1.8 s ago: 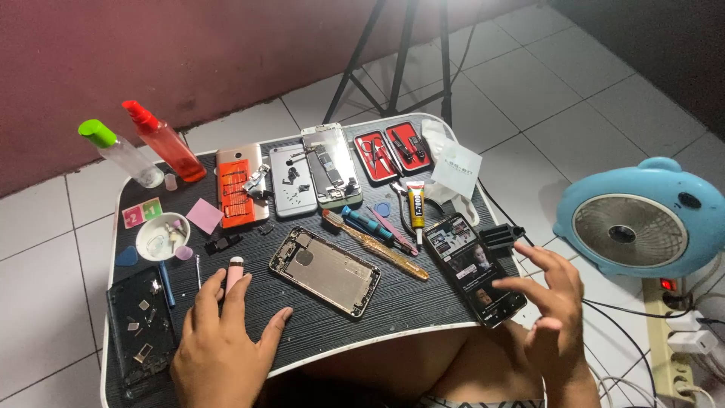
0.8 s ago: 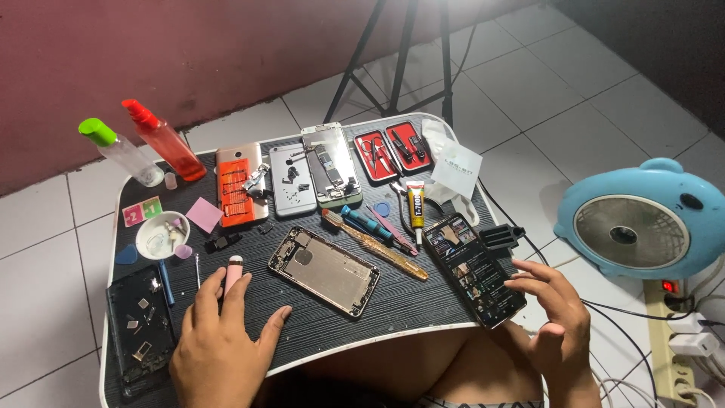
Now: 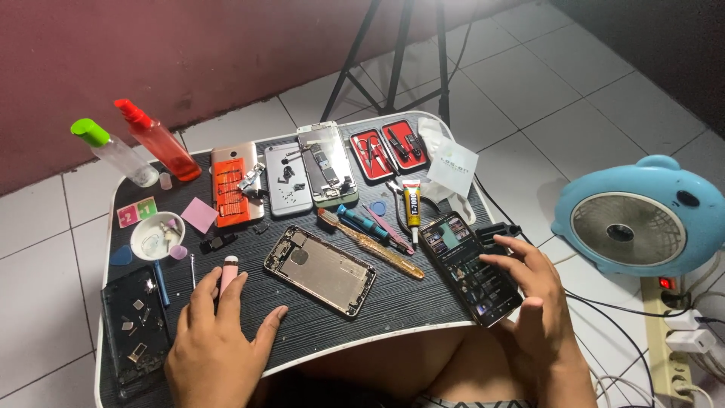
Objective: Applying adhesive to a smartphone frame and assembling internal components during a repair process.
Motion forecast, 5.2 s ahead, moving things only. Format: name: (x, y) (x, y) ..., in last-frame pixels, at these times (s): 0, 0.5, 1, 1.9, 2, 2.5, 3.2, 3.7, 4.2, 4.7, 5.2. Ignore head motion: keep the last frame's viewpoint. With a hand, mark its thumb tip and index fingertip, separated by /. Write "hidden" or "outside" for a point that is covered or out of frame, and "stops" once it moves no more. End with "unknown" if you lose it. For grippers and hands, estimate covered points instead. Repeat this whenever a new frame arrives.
left hand: (278, 315)/(240, 282) (278, 314)/(239, 283) (277, 314)/(238, 281) (278, 313)/(240, 280) (278, 313)/(239, 282) (278, 313)/(239, 282) (278, 313)/(240, 281) (278, 312)/(240, 280) (279, 311)/(242, 281) (278, 313)/(238, 280) (262, 306)/(222, 272)
right hand: (533, 297)/(481, 264) (535, 297)/(485, 260) (535, 295)/(486, 262) (534, 298)/(480, 265) (537, 297)/(480, 263) (519, 300)/(482, 285) (532, 319)/(487, 276) (532, 315)/(484, 281) (558, 337)/(510, 297) (553, 349)/(508, 308) unknown

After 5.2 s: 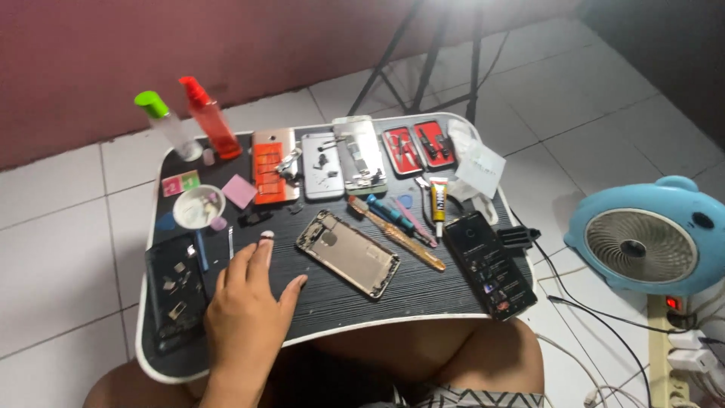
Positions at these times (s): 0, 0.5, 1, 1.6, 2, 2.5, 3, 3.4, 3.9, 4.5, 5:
pink pen-shaped rotary tool: (266, 240) (270, 258) (282, 321) (284, 333) (265, 339) (269, 309) (273, 305) (272, 308) (264, 306) stops
left hand: (298, 282)/(266, 246) (278, 276)/(272, 257) (273, 310)/(269, 279) (277, 309)/(296, 289) (257, 305)/(275, 283) (260, 281)/(282, 262) (265, 282)/(289, 263) (262, 280)/(286, 266) (258, 283)/(280, 261) (260, 292)/(280, 268) (259, 288)/(279, 264)

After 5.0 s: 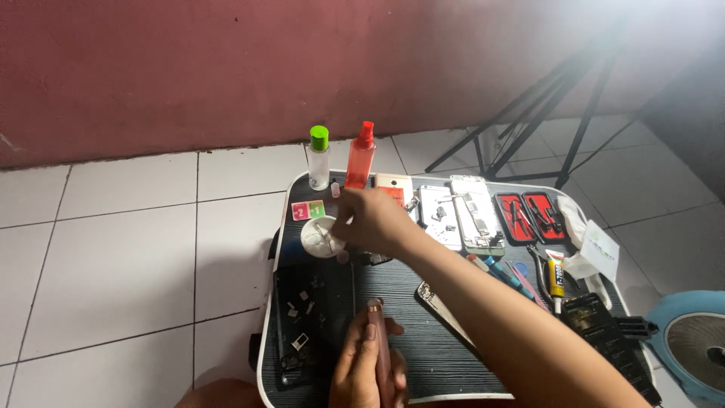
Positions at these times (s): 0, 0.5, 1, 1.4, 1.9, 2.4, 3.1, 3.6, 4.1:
pink pen-shaped rotary tool: (382, 354) (404, 370) (409, 375) (407, 378) (409, 374) (413, 368) (414, 375) (367, 347) (360, 338)
small metal grinding bit: hidden hidden (435, 321) (441, 328) hidden hidden hidden (365, 294) (351, 281)
left hand: (370, 329)/(381, 304) (410, 348)/(417, 317) (414, 357)/(422, 326) (414, 359)/(423, 337) (414, 352)/(422, 343) (413, 351)/(422, 342) (387, 375)/(396, 379) (347, 308)/(381, 315) (339, 298)/(371, 305)
right hand: (343, 230)/(346, 221) (441, 303)/(438, 283) (450, 322)/(446, 310) (452, 321)/(441, 323) (441, 325)/(426, 328) (439, 331)/(421, 330) (443, 387)/(446, 382) unknown

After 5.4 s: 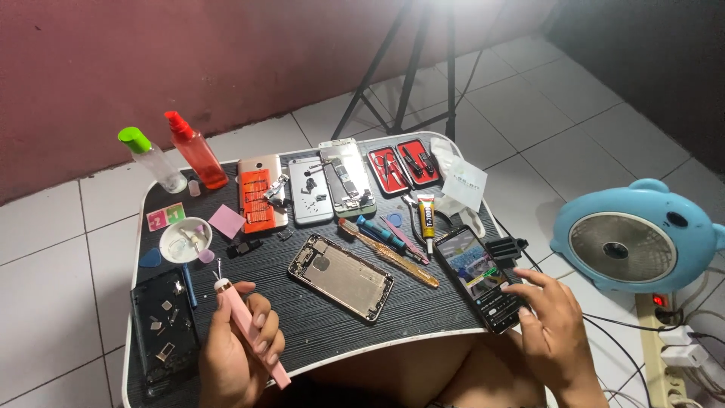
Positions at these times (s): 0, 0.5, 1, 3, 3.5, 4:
pink pen-shaped rotary tool: (252, 333) (249, 332) (249, 330) (258, 341) (335, 343) (337, 337)
small metal grinding bit: (219, 267) (218, 267) (220, 265) (221, 273) (316, 275) (315, 270)
left hand: (222, 295)/(253, 287) (219, 296)/(251, 286) (221, 292)/(250, 284) (231, 306)/(254, 290) (318, 308)/(348, 290) (325, 323)/(345, 287)
right hand: (525, 317)/(507, 293) (516, 312)/(494, 265) (511, 306)/(488, 265) (393, 390)/(388, 386) (357, 398)/(359, 376) (389, 376)/(369, 369)

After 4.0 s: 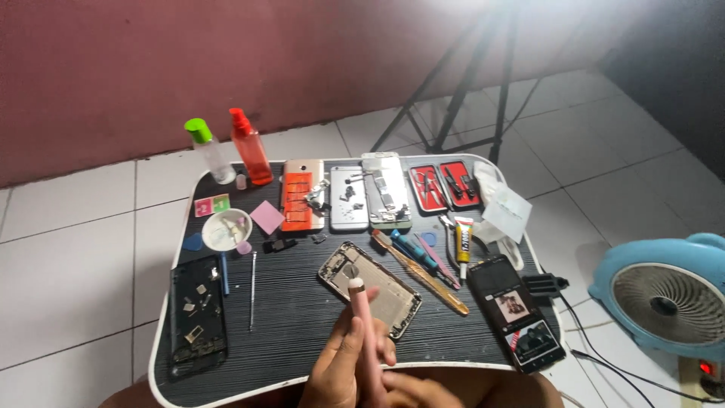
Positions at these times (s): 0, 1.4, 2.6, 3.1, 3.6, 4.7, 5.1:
pink pen-shaped rotary tool: (367, 340) (344, 312) (345, 311) (344, 310) (345, 311) (372, 339) (391, 347)
small metal grinding bit: (353, 271) (349, 248) (349, 247) (347, 247) (350, 249) (376, 280) (405, 303)
left hand: (358, 324)/(379, 292) (344, 311)/(360, 273) (343, 308)/(362, 272) (343, 310)/(361, 273) (345, 312)/(362, 273) (370, 352)/(390, 311) (380, 369)/(359, 312)
right hand: (407, 390)/(387, 380) (566, 342)/(526, 310) (559, 344)/(520, 322) (568, 348)/(534, 309) (558, 343)/(520, 314) (407, 372)/(394, 345) (395, 386)/(379, 344)

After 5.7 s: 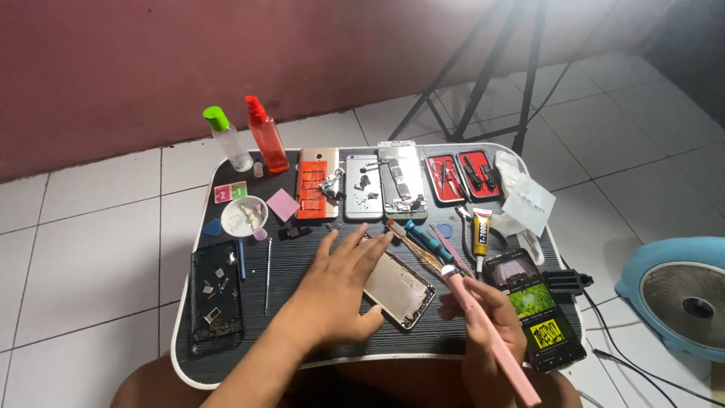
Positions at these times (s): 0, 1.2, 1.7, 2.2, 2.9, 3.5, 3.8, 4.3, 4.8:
pink pen-shaped rotary tool: (489, 334) (409, 308) (413, 302) stops
gold phone back housing: (389, 283) (358, 297) (356, 296) (359, 296) stops
left hand: (376, 311)/(384, 234) (363, 324)/(338, 273) (369, 317)/(342, 272) stops
right hand: (467, 314)/(465, 284) (392, 311)/(380, 281) (399, 304)/(385, 275) (399, 306)/(386, 277) (396, 305)/(386, 277) (399, 306)/(386, 274) stops

